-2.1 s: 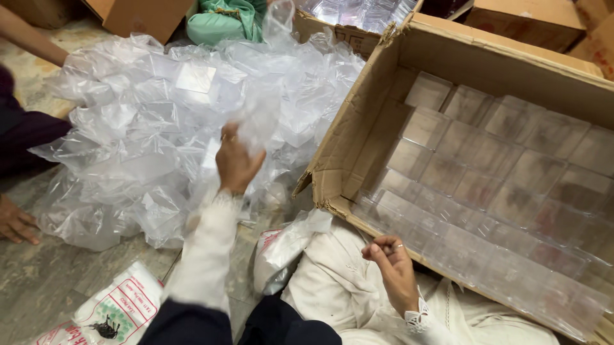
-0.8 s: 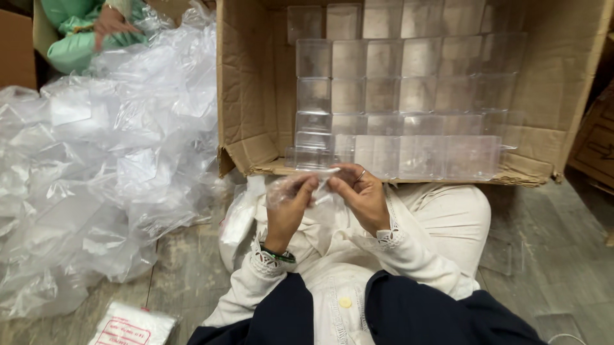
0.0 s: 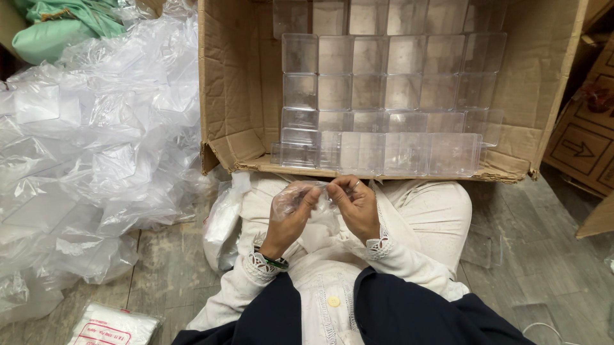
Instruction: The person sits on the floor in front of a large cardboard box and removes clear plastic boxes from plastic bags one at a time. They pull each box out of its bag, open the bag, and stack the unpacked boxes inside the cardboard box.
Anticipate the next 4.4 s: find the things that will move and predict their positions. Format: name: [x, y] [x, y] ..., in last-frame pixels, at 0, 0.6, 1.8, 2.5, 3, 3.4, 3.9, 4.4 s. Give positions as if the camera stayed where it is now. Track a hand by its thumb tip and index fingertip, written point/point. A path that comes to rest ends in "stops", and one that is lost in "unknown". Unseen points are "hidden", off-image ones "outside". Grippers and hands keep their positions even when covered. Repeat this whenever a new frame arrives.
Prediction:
printed packet of milk bags: [224, 223] [224, 223] [224, 223] [224, 223] [224, 223] [224, 223] [231, 213] [265, 226]
single clear plastic bag: [305, 201] [317, 218] [298, 205] [305, 241] [230, 184] hidden hidden hidden
clear plastic box: hidden hidden [299, 180] [304, 248] [236, 185] hidden hidden hidden
left hand: [316, 192]/[320, 194] [311, 206]/[323, 216] [275, 164]/[285, 164] [282, 213]/[295, 216] [204, 200]/[189, 172] [142, 107]/[105, 78] [241, 231]/[227, 216] [290, 260]/[290, 228]
right hand: [331, 189]/[329, 189] [342, 192]/[341, 199] [330, 170]/[329, 174] [304, 181]/[299, 189] [284, 196]/[284, 192] [305, 207]/[306, 207] [296, 216]/[297, 215] [328, 199]/[326, 193]

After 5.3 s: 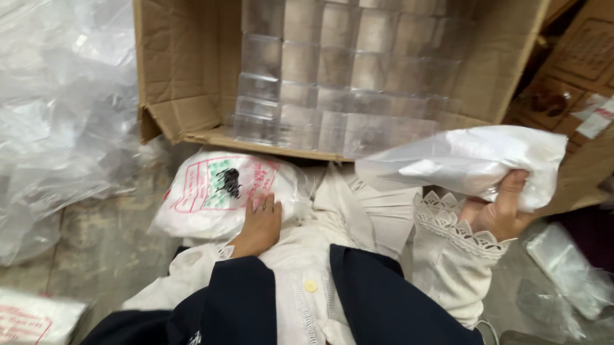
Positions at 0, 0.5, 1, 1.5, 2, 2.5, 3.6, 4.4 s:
printed packet of milk bags: [228, 192] [209, 185] stops
bunch of clear plastic bags: [470, 163] [337, 161] [305, 144] [297, 150] [285, 159] [279, 155] [289, 162] [292, 182]
left hand: [282, 217]/[281, 196] [282, 119]/[307, 114] [294, 132]/[314, 130] [277, 122]/[286, 124] [278, 133]/[292, 143] [265, 136]/[281, 146] [282, 147]/[285, 144] [298, 164]/[293, 165]
right hand: [518, 171]/[530, 155] [373, 194]/[382, 182] [304, 173]/[325, 140] [315, 154]/[314, 138] [283, 159]/[287, 157] [270, 150]/[275, 155] [317, 143]/[311, 153] [333, 152]/[328, 159]

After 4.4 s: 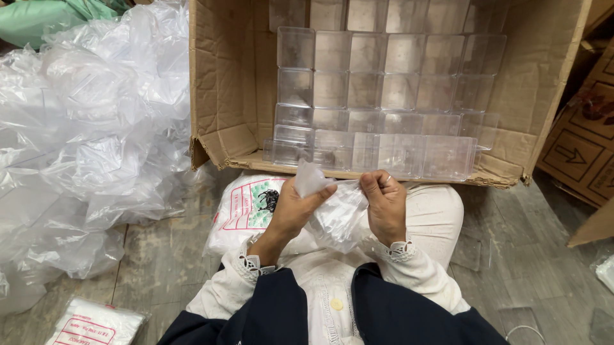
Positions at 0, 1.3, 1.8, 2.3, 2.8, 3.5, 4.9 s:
bunch of clear plastic bags: [329, 203] [334, 197] [319, 209] [261, 236] [269, 249] [183, 114] [328, 193]
clear plastic box: [369, 155] [385, 160] [349, 167] [258, 200] [296, 224] hidden hidden
left hand: [334, 186]/[330, 187] [357, 151]/[353, 150] [319, 173]/[322, 168] [237, 212]/[242, 204] [268, 227]/[273, 230] [152, 49]/[152, 61] [335, 175]/[331, 172]
right hand: [368, 174]/[363, 180] [416, 149]/[416, 144] [389, 173]/[384, 167] [291, 194]/[287, 178] [275, 154]/[276, 159] [317, 175]/[317, 169] [360, 173]/[354, 178]

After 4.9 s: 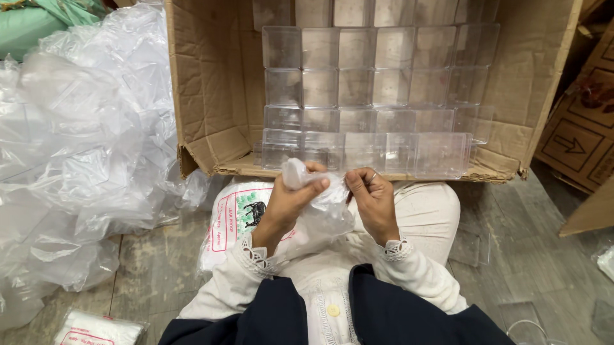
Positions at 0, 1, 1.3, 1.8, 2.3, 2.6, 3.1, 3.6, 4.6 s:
bunch of clear plastic bags: [319, 196] [386, 199] [372, 217] [330, 249] [167, 115] [200, 139] [265, 200] [225, 235] [265, 209]
clear plastic box: [442, 155] [434, 155] [409, 195] [380, 221] hidden hidden hidden hidden hidden
clear plastic box: hidden hidden hidden hidden hidden hidden [277, 151] [277, 151] [292, 150]
left hand: [324, 178]/[320, 176] [407, 135]/[403, 144] [385, 169]/[387, 176] [344, 218]/[353, 224] [93, 19]/[114, 39] [188, 107]/[193, 98] [267, 185]/[266, 183] [221, 218]/[232, 229] [256, 134]/[258, 136]
right hand: [350, 175]/[344, 180] [465, 140]/[466, 147] [442, 181]/[434, 183] [347, 173]/[343, 178] [339, 181]/[339, 189] [306, 168]/[307, 164] [293, 169]/[293, 178] [322, 178]/[322, 188] [312, 126]/[311, 134]

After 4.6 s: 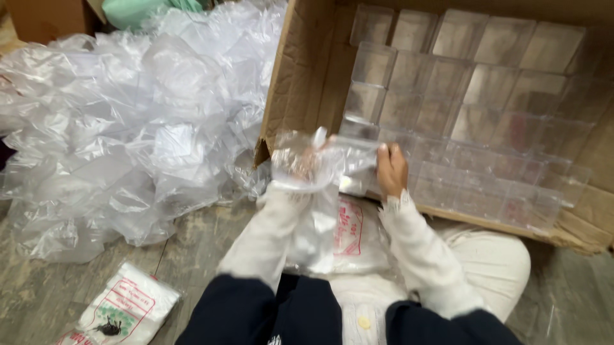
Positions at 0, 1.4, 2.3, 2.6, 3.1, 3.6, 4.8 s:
bunch of clear plastic bags: [315, 216] [271, 183] [297, 198] [322, 221] [299, 247] [361, 209] [294, 263]
clear plastic box: [353, 165] [245, 81] hidden hidden hidden hidden hidden
clear plastic box: hidden hidden hidden hidden hidden [401, 171] [326, 246]
left hand: [325, 142]/[324, 143] [230, 105]/[247, 119] [304, 178]/[305, 172] [323, 199]/[321, 198] [310, 234]/[316, 231] [377, 148]/[377, 155] [304, 225]/[311, 232]
right hand: [383, 146]/[379, 154] [315, 194]/[317, 192] [325, 177]/[322, 175] [348, 191]/[345, 194] [415, 244]/[406, 227] [417, 166]/[418, 161] [335, 198]/[337, 194]

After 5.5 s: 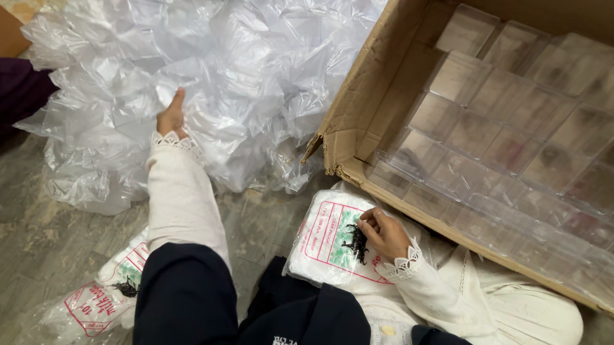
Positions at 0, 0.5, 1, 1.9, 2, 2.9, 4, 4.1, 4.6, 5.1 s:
bunch of clear plastic bags: [216, 129] [319, 208] [381, 250] [417, 253] [411, 255] [322, 248] [209, 117] [242, 141] [362, 223] [387, 238]
clear plastic box: hidden hidden hidden [478, 225] [472, 220] [357, 259] hidden hidden hidden hidden
left hand: [183, 82]/[181, 102] [323, 194]/[314, 166] [389, 228]/[378, 236] [458, 185]/[450, 202] [448, 186]/[438, 201] [324, 218]/[329, 226] [195, 62]/[172, 72] [228, 116]/[237, 112] [372, 204]/[370, 201] [402, 222]/[397, 217]
right hand: [359, 225]/[363, 222] [344, 204]/[343, 192] [424, 242]/[418, 239] [499, 223]/[504, 221] [498, 221]/[494, 217] [396, 210]/[381, 218] [367, 220]/[368, 218] [359, 212]/[362, 204] [389, 219]/[386, 202] [417, 223]/[413, 220]

